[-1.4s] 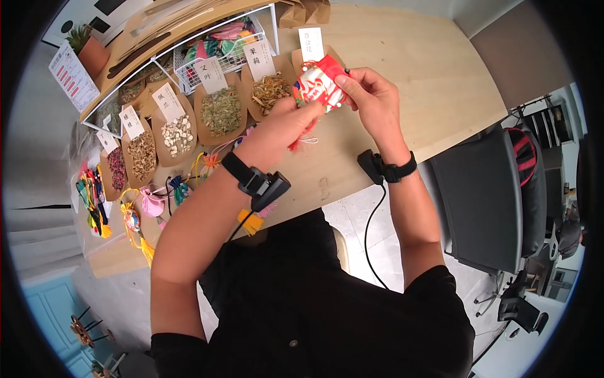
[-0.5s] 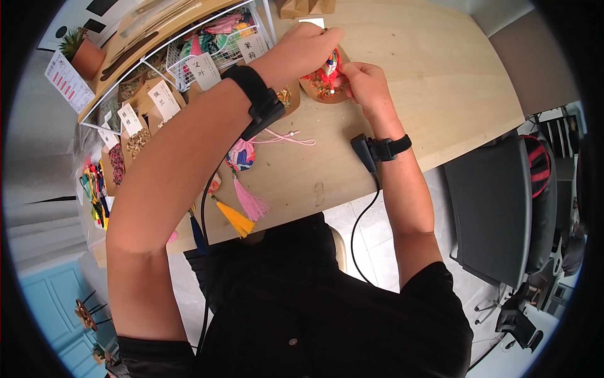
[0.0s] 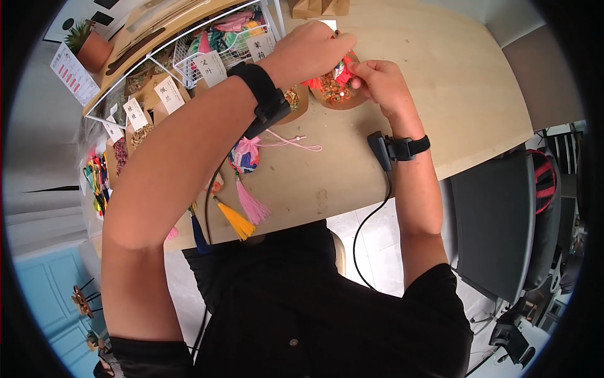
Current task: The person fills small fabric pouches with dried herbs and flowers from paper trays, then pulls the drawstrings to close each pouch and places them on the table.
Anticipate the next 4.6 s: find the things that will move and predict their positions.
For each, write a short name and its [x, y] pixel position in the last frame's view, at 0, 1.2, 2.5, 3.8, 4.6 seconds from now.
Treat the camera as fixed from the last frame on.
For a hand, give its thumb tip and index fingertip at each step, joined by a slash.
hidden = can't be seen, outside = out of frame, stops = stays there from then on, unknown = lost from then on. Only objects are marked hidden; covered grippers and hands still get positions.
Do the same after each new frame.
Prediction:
left hand: [348, 43]/[324, 61] [345, 40]/[325, 62] [350, 46]/[327, 71] [339, 47]/[317, 67] [344, 35]/[332, 51]

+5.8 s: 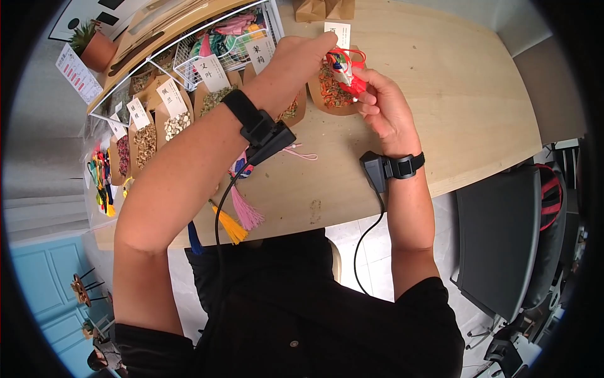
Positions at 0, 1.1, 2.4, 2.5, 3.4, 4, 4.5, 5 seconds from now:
red and white pouch with red tassel: [345, 74] [342, 61] [347, 80] [347, 85] [346, 79] [346, 84] [341, 71] [330, 66]
left hand: [333, 42]/[331, 65] [349, 32]/[338, 56] [358, 50]/[338, 66] [360, 54]/[339, 68] [358, 49]/[336, 64] [360, 57]/[337, 73] [335, 48]/[312, 69] [310, 69]/[292, 79]
right hand: [357, 67]/[353, 72] [357, 66]/[347, 70] [355, 76]/[354, 87] [357, 76]/[356, 87] [355, 72]/[355, 87] [355, 74]/[356, 87] [357, 68]/[356, 81] [357, 64]/[356, 74]

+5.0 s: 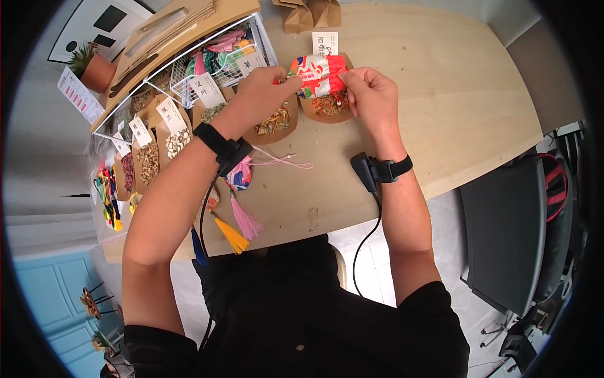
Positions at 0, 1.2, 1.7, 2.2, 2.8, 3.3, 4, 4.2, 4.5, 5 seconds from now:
red and white pouch with red tassel: [317, 76] [327, 79] [311, 65] [323, 93] [254, 123] [170, 180] [186, 179] [228, 135] [291, 79] [318, 55]
left hand: [298, 81]/[282, 92] [319, 53]/[305, 71] [287, 62]/[296, 77] [300, 99]/[306, 109] [233, 123]/[241, 126] [168, 153]/[184, 156] [181, 159]/[196, 157] [213, 119]/[225, 128] [285, 66]/[270, 76] [306, 42]/[287, 54]
right hand: [343, 72]/[343, 82] [341, 76]/[342, 86] [343, 65]/[340, 71] [331, 102]/[349, 94] [257, 149]/[258, 131] [177, 222]/[161, 201] [183, 214]/[177, 199] [227, 165]/[225, 143] [287, 88]/[282, 83] [328, 62]/[318, 57]

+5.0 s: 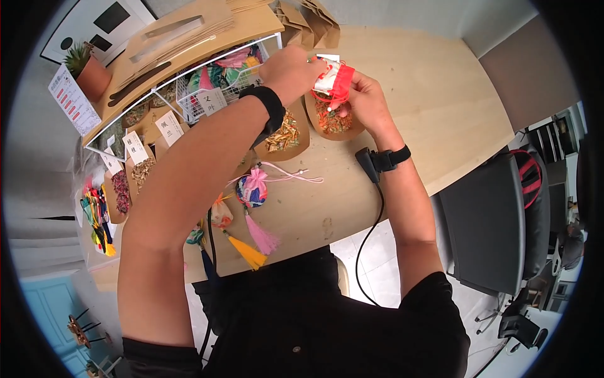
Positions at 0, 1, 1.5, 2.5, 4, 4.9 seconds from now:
red and white pouch with red tassel: [331, 78] [342, 75] [353, 90] [331, 77] [344, 79] [328, 79]
left hand: [324, 65]/[301, 75] [325, 56]/[320, 73] [336, 75]/[323, 83] [312, 57]/[296, 65] [322, 61]/[309, 61] [299, 68]/[287, 74]
right hand: [339, 85]/[329, 80] [350, 89]/[343, 80] [344, 95]/[336, 91] [350, 88]/[348, 91] [343, 98]/[334, 97] [346, 92]/[341, 102]

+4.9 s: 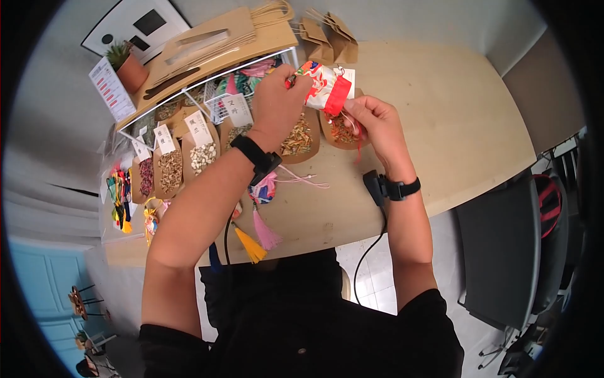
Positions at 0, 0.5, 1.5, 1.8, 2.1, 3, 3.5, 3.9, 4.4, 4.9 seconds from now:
red and white pouch with red tassel: [325, 87] [242, 140] [114, 222] [118, 212] [127, 213] [130, 213] [129, 216] [120, 223] stops
pink and blue floral pouch with pink tassel: [263, 187] [263, 187] [263, 187] [263, 187] [263, 187] [263, 187] [263, 187] [256, 196] [260, 200] [251, 216]
left hand: [306, 78]/[297, 84] [227, 141]/[223, 144] [111, 235]/[115, 238] [113, 218]/[118, 219] [126, 220]/[133, 227] [134, 217]/[126, 217] [122, 218]/[116, 220] [162, 240]/[156, 239] [257, 212]/[248, 197] [244, 212]/[239, 215]
right hand: [348, 101]/[344, 111] [257, 156]/[262, 170] [160, 230]/[168, 230] [186, 224]/[194, 229] [244, 214]/[251, 221] [245, 222]/[247, 216] [263, 183]/[273, 173] [268, 186]/[271, 184] [261, 191]/[267, 184] [258, 216]/[257, 214]

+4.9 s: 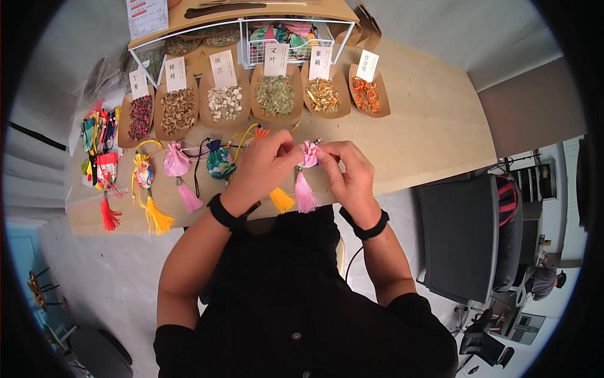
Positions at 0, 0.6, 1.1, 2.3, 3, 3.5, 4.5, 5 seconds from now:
pink and blue floral pouch with pink tassel: [308, 156] [301, 173] [299, 181] [299, 171] [298, 167] [304, 171] [314, 160] [336, 137]
left hand: [301, 151]/[289, 155] [302, 173]/[289, 178] [297, 182]/[283, 184] [289, 177]/[281, 185] [290, 175]/[276, 175] [293, 173]/[277, 176] [304, 151]/[296, 163] [345, 159]/[343, 153]
right hand: [321, 155]/[323, 151] [315, 172]/[318, 163] [307, 182]/[304, 172] [316, 177]/[314, 176] [321, 169]/[323, 173] [316, 174]/[319, 165] [315, 182]/[319, 170] [342, 139]/[345, 134]

